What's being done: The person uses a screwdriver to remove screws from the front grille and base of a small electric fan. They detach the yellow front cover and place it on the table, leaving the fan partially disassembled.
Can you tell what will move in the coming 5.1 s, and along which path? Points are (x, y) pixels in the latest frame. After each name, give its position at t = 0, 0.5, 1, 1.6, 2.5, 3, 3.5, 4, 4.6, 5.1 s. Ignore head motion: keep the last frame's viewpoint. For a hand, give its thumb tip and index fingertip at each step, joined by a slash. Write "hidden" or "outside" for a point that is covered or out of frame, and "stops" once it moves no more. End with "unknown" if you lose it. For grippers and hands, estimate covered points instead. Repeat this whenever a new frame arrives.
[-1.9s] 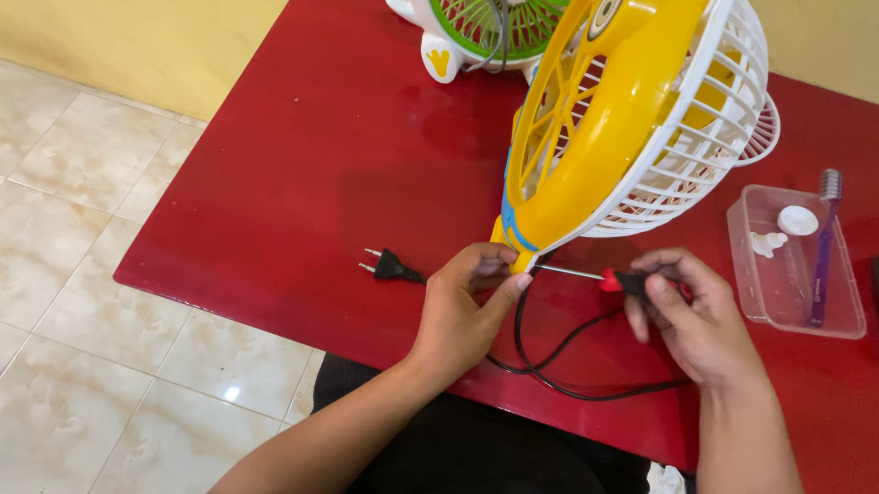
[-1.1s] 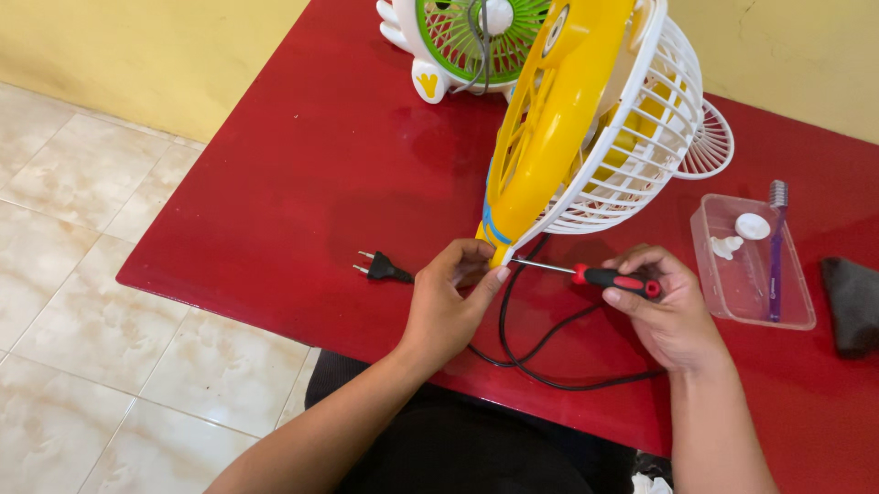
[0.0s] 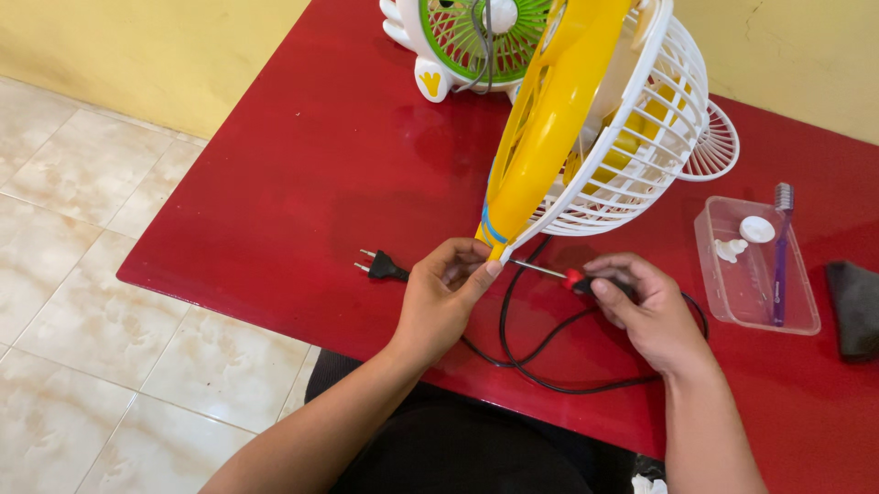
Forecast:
red and black screwdriver: (584, 283) (608, 280) (618, 271) (598, 279) (602, 288) (600, 291) (597, 291) (595, 293) (597, 295) (596, 288)
yellow fan front cover: (549, 117) (540, 114) (557, 129) (530, 125) (533, 136) (532, 136) (558, 136) (550, 136) (539, 129) (533, 131)
white electric fan body: (625, 130) (620, 127) (643, 135) (621, 134) (623, 146) (621, 147) (632, 145) (629, 146) stops
left hand: (495, 265)/(492, 255) (490, 265)/(487, 255) (526, 268)/(497, 211) (527, 256)/(514, 214) (518, 291)/(533, 224) (513, 275)/(531, 237) (517, 269)/(544, 225) (515, 266)/(533, 234) (513, 265)/(525, 235) (510, 263)/(522, 238)
right hand: (593, 288)/(592, 270) (604, 297)/(610, 268) (614, 285)/(619, 261) (587, 287)/(595, 277) (588, 293)/(598, 285) (588, 296)/(596, 288) (587, 298)/(597, 290) (601, 298)/(592, 285) (606, 316)/(605, 279) (613, 297)/(605, 277)

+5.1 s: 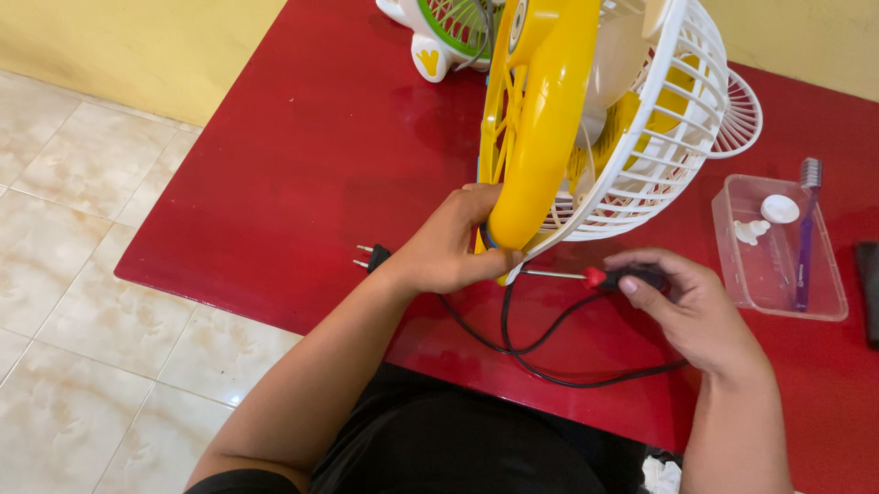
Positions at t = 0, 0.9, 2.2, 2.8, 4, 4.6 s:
yellow fan front cover: (536, 117) (524, 119) (400, 110) (367, 146) stops
white electric fan body: (635, 126) (628, 130) (617, 130) (617, 130) (619, 123) (625, 122)
left hand: (514, 257)/(526, 230) (508, 258)/(518, 235) (404, 191)/(372, 156) (393, 219)/(347, 169) (509, 294)/(511, 269) (517, 283)/(521, 273)
right hand: (623, 288)/(615, 266) (614, 282)/(608, 265) (636, 271)/(637, 254) (637, 273)/(642, 252) (562, 283)/(572, 258) (555, 292)/(560, 263)

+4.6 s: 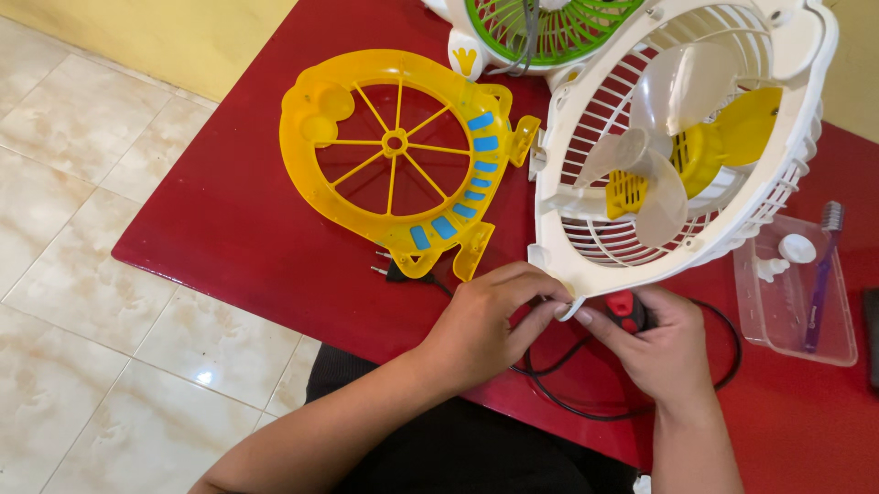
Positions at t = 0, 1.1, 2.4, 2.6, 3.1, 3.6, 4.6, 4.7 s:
red and black screwdriver: (624, 307) (613, 308) (674, 307) (676, 305) (648, 312) stops
white electric fan body: (676, 148) (666, 152) (654, 154) (654, 152) (655, 155) (649, 154) stops
right hand: (582, 317)/(590, 288) (575, 320)/(583, 290) (741, 290)/(723, 289) (741, 290)/(725, 289) (698, 287)/(675, 306) (673, 332)/(651, 311) (672, 300)/(663, 298) (671, 301)/(662, 297)

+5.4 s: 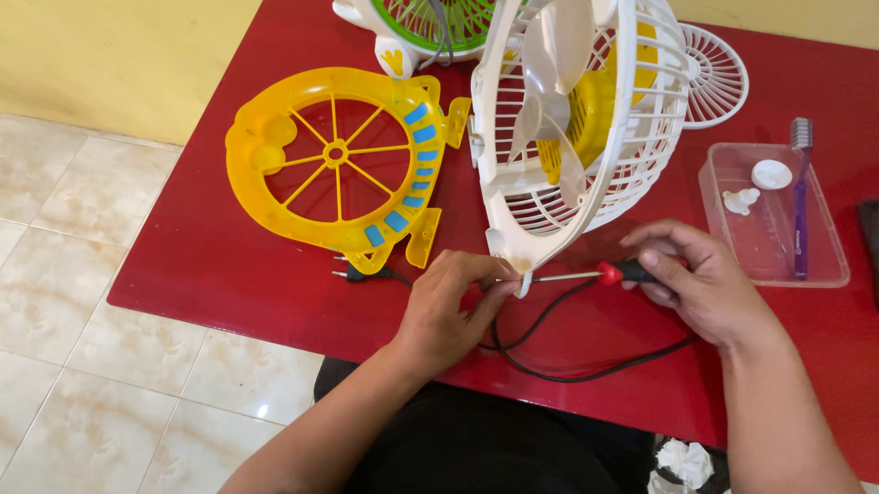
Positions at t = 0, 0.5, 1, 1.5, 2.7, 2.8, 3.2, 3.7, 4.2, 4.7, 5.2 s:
red and black screwdriver: (618, 272) (626, 265) (621, 262) (624, 262) (637, 259) (649, 252) (648, 291) (563, 329) (588, 315) (581, 313) (591, 337)
white electric fan body: (578, 117) (580, 117) (577, 116) (581, 119) (579, 122) (579, 122) (582, 130) (618, 138) (598, 131) (583, 120) (582, 130)
left hand: (512, 289)/(500, 274) (516, 290)/(498, 273) (510, 291)/(515, 256) (520, 288)/(522, 274) (530, 293)/(538, 232) (529, 294)/(539, 232) (547, 320)/(553, 240) (550, 292)/(567, 247) (549, 288)/(561, 240) stops
right hand: (645, 254)/(630, 245) (654, 262)/(648, 243) (653, 249)/(647, 228) (663, 237)/(643, 232) (673, 262)/(679, 229) (684, 259)/(694, 222) (653, 328)/(647, 276) (576, 372)/(582, 312) (595, 382)/(614, 340) (602, 382)/(606, 357) (651, 395)/(603, 345)

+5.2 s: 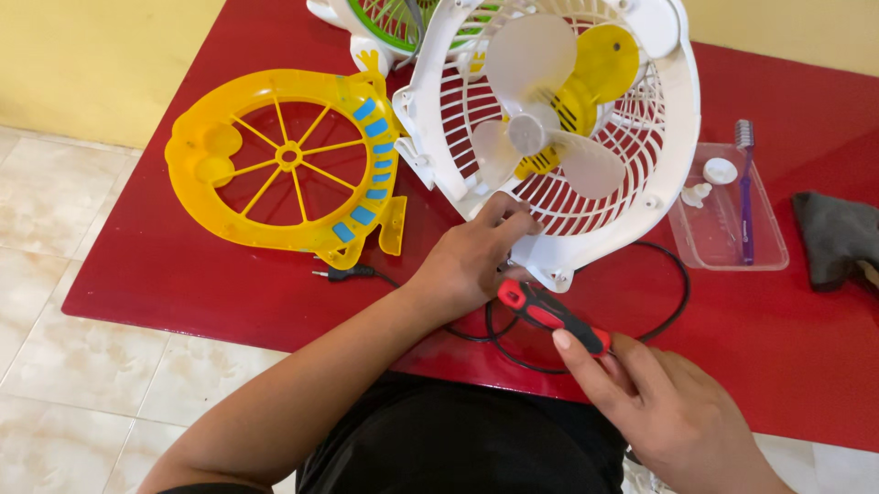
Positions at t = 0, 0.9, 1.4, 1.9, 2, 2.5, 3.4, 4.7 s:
red and black screwdriver: (563, 325) (571, 336) (598, 301) (685, 252) (638, 259) (616, 248) (634, 216) (584, 270)
white electric fan body: (554, 126) (547, 128) (545, 128) (564, 134) (561, 135) (539, 122) (541, 131) (536, 118)
left hand: (525, 275)/(534, 231) (527, 275)/(532, 231) (526, 273)/(531, 228) (542, 299)/(536, 242) (538, 296)/(532, 241) (527, 291)/(518, 237) (532, 298)/(520, 234) (480, 282)/(475, 269)
right hand: (619, 379)/(574, 332) (642, 369)/(591, 340) (653, 357)/(599, 317) (644, 275)/(705, 203) (616, 278)/(674, 201) (615, 279)/(634, 227) (624, 225)/(654, 180) (611, 257)/(596, 272)

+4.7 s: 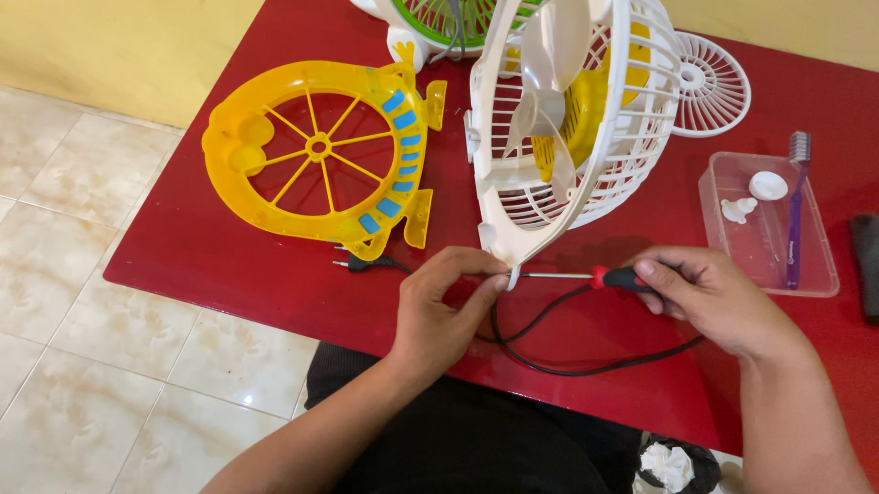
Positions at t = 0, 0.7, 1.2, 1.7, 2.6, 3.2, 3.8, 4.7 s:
red and black screwdriver: (611, 277) (608, 261) (608, 266) (610, 261) (594, 265) stops
right hand: (641, 266)/(624, 280) (645, 263)/(639, 244) (641, 253)/(636, 230) (647, 263)/(646, 235) (630, 269)/(624, 250) (642, 252)/(617, 243) (631, 275)/(635, 246) (637, 259)/(630, 248)

